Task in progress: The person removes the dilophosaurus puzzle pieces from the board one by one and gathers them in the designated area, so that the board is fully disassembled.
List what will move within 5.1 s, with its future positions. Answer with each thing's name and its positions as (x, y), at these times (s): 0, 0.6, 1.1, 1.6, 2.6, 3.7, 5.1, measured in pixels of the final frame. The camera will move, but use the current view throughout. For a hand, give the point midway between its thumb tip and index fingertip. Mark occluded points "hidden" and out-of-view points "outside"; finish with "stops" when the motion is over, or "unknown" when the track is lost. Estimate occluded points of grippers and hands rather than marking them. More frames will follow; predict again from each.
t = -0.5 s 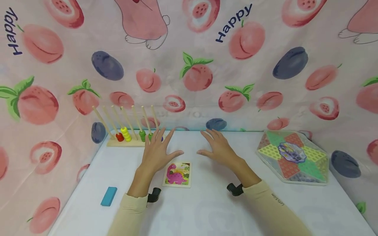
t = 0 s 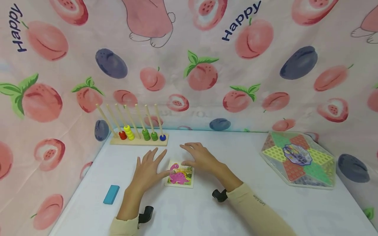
pink dinosaur-head puzzle piece: (174, 167) (174, 167) (174, 167) (174, 167) (175, 166) (175, 165) (196, 147)
left hand: (170, 160) (171, 174) (171, 177) stops
right hand: (182, 155) (176, 165) (176, 167) (176, 167) (176, 165) (176, 164) (196, 145)

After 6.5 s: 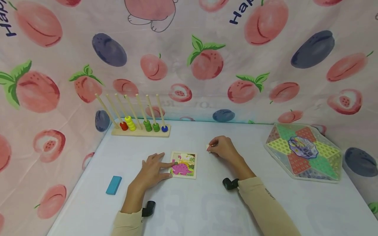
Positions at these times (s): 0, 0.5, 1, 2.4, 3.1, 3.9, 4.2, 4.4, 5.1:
right hand: (209, 148) (209, 148) (209, 147) (187, 149) (182, 159) stops

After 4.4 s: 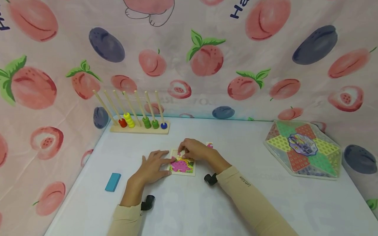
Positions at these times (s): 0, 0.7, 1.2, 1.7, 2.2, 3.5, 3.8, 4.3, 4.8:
cream puzzle piece with pink edge: (182, 153) (183, 152) (183, 152) (184, 151) (204, 134) (221, 145) stops
right hand: (181, 155) (181, 154) (182, 155) (184, 153) (202, 136) (222, 145) stops

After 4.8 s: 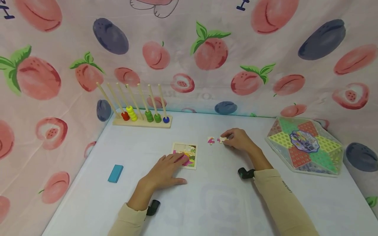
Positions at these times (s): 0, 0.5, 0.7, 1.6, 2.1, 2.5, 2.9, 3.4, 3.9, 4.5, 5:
cream and dark green corner puzzle piece: (193, 148) (193, 148) (193, 148) (192, 149) (192, 149) (192, 149) (195, 145) (220, 137) (236, 139) (240, 141) (240, 142)
right hand: (223, 140) (222, 137) (210, 138) (192, 152) (192, 152) (191, 152) (195, 145) (220, 137) (237, 138) (241, 141) (241, 142)

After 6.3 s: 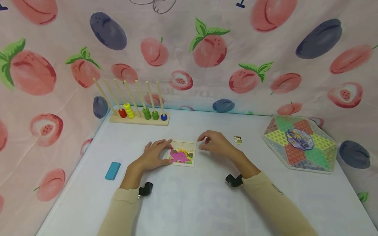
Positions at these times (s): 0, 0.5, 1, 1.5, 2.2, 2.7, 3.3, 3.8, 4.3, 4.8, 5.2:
pink and green dinosaur-neck puzzle piece: (175, 152) (175, 152) (175, 151) (175, 151) (176, 150) (184, 140) (211, 140) (208, 149) stops
right hand: (200, 144) (178, 149) (178, 151) (178, 151) (179, 150) (187, 139) (215, 141) (210, 150) stops

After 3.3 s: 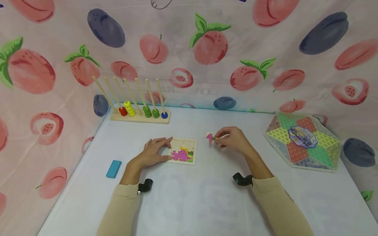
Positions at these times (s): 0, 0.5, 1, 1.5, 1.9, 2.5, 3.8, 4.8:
pink and green dinosaur-neck puzzle piece: (212, 138) (208, 147) stops
right hand: (215, 139) (211, 148) (210, 148) (210, 149) (210, 149) (199, 140) (184, 150) (184, 152)

